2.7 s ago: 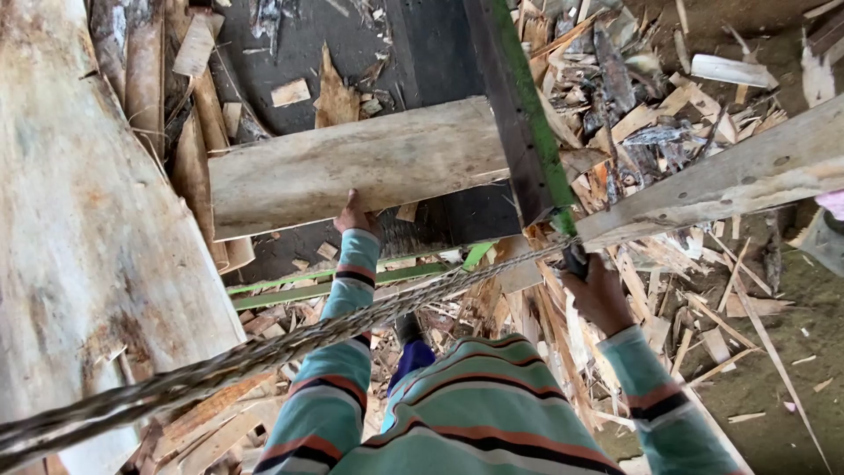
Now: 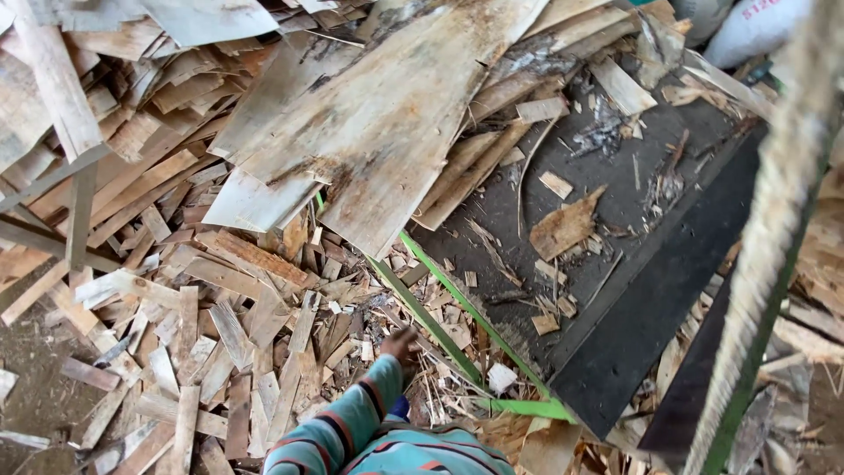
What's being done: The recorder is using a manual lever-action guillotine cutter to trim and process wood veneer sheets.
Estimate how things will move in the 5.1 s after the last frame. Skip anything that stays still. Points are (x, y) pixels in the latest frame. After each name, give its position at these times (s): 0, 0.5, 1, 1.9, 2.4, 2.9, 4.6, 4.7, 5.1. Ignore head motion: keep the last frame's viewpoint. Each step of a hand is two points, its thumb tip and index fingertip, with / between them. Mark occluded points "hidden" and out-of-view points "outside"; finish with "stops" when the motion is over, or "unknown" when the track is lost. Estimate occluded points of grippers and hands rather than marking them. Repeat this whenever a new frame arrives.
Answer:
large veneer sheet with notched end: (389, 112) (392, 98) (410, 129) (438, 112) (486, 127) (553, 266) (607, 302) (595, 295) (611, 271)
green guillotine blade lever with black handle: hidden hidden (674, 302) (674, 302) (674, 302) (674, 302) (816, 420) (778, 404) (794, 413)
left hand: (412, 323)/(413, 325) (352, 222)/(352, 228) (410, 252)/(422, 253) (332, 222)/(347, 223) (353, 232)/(366, 234) (383, 319)/(389, 326) (449, 369)/(458, 361) (438, 375)/(454, 370) (475, 358)/(474, 344)

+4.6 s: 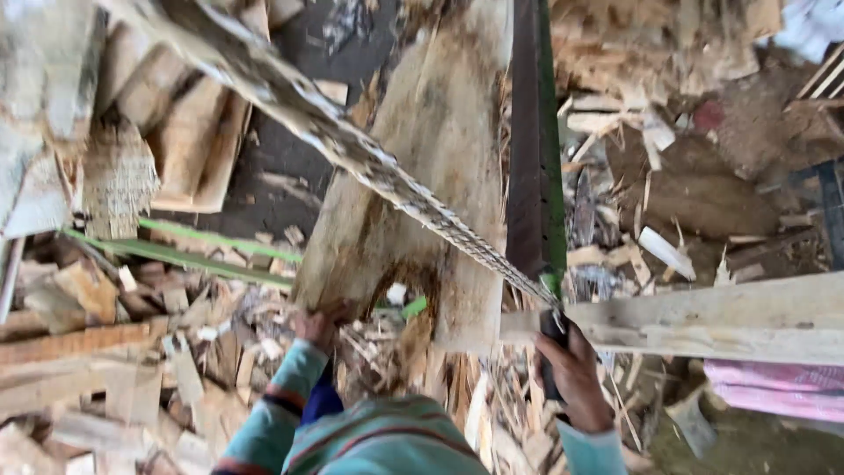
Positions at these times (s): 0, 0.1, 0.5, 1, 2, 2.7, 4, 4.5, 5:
large veneer sheet with notched end: (429, 165) (419, 166) (416, 138) (416, 135) (381, 171) (394, 215) (418, 176) (422, 186) (426, 187)
green guillotine blade lever with black handle: (537, 145) (520, 152) (524, 151) (501, 154) (525, 139) (530, 151) (530, 151) (530, 150) (545, 146)
left hand: (336, 311)/(340, 299) (335, 323)/(345, 308) (349, 285)/(342, 276) (350, 261)/(348, 253) (291, 363)/(294, 353) (263, 371)/(268, 366) (336, 291)/(345, 278) (341, 309)/(345, 286) (348, 338)/(337, 307)
right hand: (530, 333)/(535, 326) (511, 334)/(517, 320) (541, 337)/(548, 325) (480, 349)/(486, 339) (530, 331)/(527, 336) (422, 337)/(430, 326) (398, 371)/(398, 344) (572, 344)/(537, 333) (556, 347)/(555, 347)

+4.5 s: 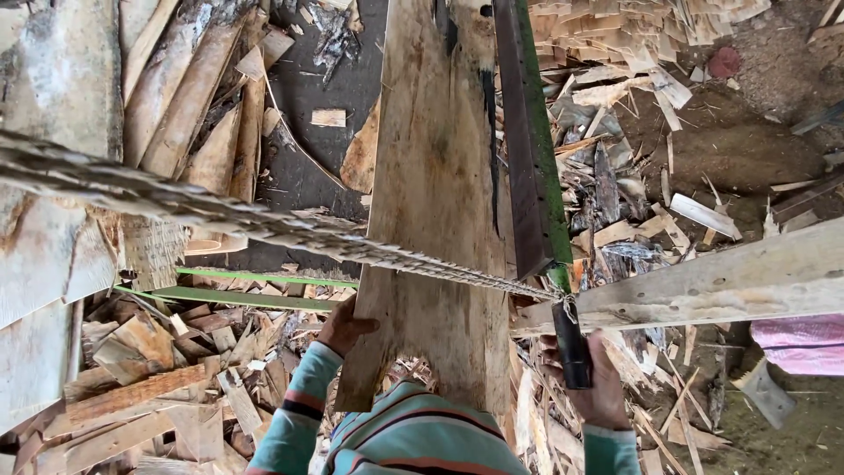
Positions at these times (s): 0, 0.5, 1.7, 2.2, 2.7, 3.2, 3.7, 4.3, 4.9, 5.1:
large veneer sheet with notched end: (435, 191) (439, 191) (438, 201) (444, 189) (430, 201) (432, 199) (429, 230) (439, 171) (445, 146) (448, 131)
green guillotine blade lever with black handle: (530, 145) (541, 141) (517, 143) (515, 130) (505, 144) (504, 144) (495, 152) (500, 144) (512, 146) (510, 151)
left hand: (368, 317)/(371, 294) (378, 344)/(365, 316) (396, 305)/(394, 280) (400, 308)/(394, 283) (369, 356)/(365, 329) (373, 357)/(371, 329) (383, 314)/(379, 298) (401, 316)/(395, 292) (409, 254)/(405, 235) (416, 247)/(412, 226)
right hand: (597, 335)/(561, 326) (578, 340)/(578, 340) (563, 327)/(569, 326) (574, 330)/(577, 329) (549, 339)/(557, 348) (555, 337)/(562, 341) (546, 338)/(552, 340) (546, 341)/(551, 337) (546, 342)/(554, 342) (529, 346)/(541, 348)

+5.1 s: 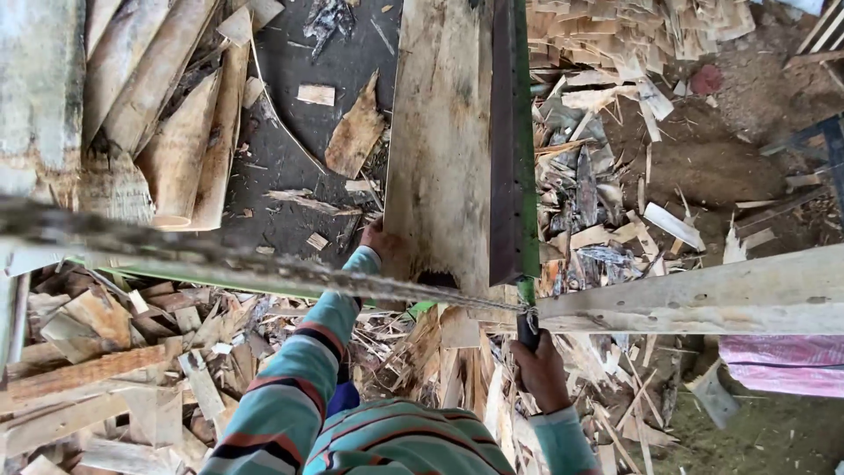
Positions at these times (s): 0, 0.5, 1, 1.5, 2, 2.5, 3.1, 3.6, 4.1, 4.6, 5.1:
large veneer sheet with notched end: (442, 119) (436, 107) (428, 123) (408, 149) (374, 148) (223, 163) (269, 165) (277, 173) (254, 161) (324, 144) (236, 134)
green guillotine blade lever with black handle: (512, 145) (501, 138) (527, 143) (525, 155) (525, 155) (525, 155) (522, 150) (552, 136) (515, 153) (523, 118) (524, 117)
left hand: (403, 237)/(399, 215) (399, 201)/(394, 183) (364, 209)/(383, 208) (339, 264)/(343, 253) (339, 243)/(335, 231) (345, 272)/(363, 263) (386, 214)/(382, 217) (388, 220)/(376, 222) (379, 222)/(376, 221) (322, 196)/(329, 195) (105, 189)/(86, 178)
right hand: (516, 342)/(526, 343) (494, 331)/(506, 329) (528, 327)/(535, 337) (487, 346)/(470, 340) (462, 311)/(468, 300) (529, 330)/(518, 314) (523, 317)/(536, 306) (581, 307)/(597, 306) (495, 340)/(503, 338) (513, 316)/(520, 321) (524, 315)/(529, 323)

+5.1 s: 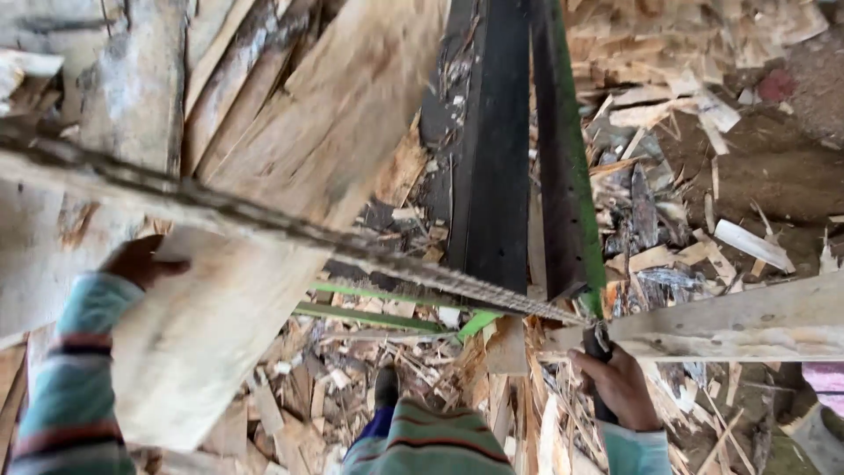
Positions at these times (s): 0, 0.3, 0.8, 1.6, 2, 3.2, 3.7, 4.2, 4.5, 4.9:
large veneer sheet with notched end: (290, 185) (255, 272) (232, 282) (200, 271) (207, 278) (317, 198) (342, 201) (317, 210) (279, 228) (206, 236)
green guillotine blade lever with black handle: (563, 158) (549, 160) (544, 162) (544, 175) (548, 184) (556, 200) (616, 192) (573, 202) (577, 191) (577, 191)
left hand: (182, 243)/(168, 233) (285, 322)/(294, 330) (230, 328)/(237, 313) (134, 332)/(142, 321) (140, 325)/(145, 309) (243, 266)/(241, 255) (274, 244)/(270, 231) (257, 205)/(251, 193) (212, 222)/(203, 211) (59, 229)/(37, 209)
right hand: (575, 357)/(582, 365) (569, 359)/(576, 364) (571, 360)/(577, 364) (577, 352)/(579, 350) (576, 349)/(578, 346) (559, 361)/(571, 353) (647, 354)/(664, 354) (592, 362)/(607, 368) (587, 341)/(613, 324) (453, 342)/(456, 316)

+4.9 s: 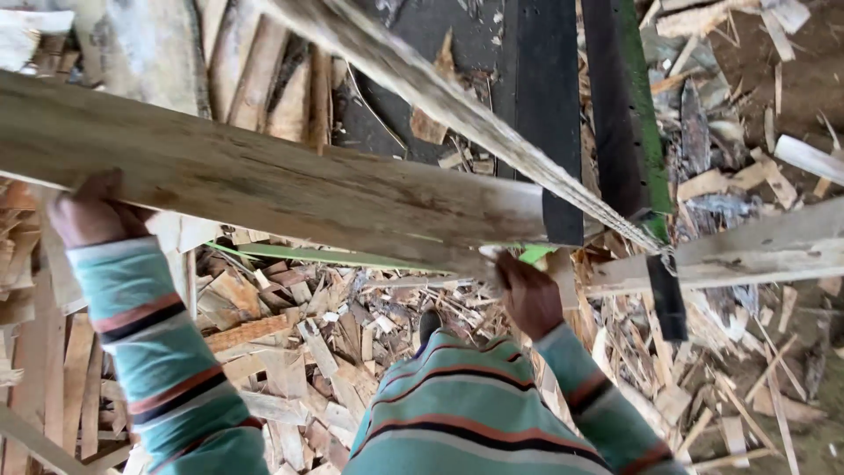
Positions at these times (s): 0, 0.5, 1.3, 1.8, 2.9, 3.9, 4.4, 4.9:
large veneer sheet with notched end: (257, 178) (450, 124) (503, 144) (521, 103) (507, 111) (471, 109) (246, 138) (265, 164)
green guillotine blade lever with black handle: (625, 106) (625, 106) (606, 120) (608, 114) (629, 121) (596, 79) (579, 67) (564, 58)
left hand: (117, 176)/(94, 156) (346, 178)/(339, 154) (458, 303)/(454, 289) (476, 238)/(472, 227) (452, 231)/(455, 224) (445, 246)/(443, 244) (322, 245)/(317, 231) (386, 254)/(350, 232)
right hand: (500, 280)/(503, 254) (550, 296)/(519, 292) (670, 306)/(635, 295) (618, 294)/(626, 286) (633, 278)/(641, 284) (631, 308)/(633, 305) unknown

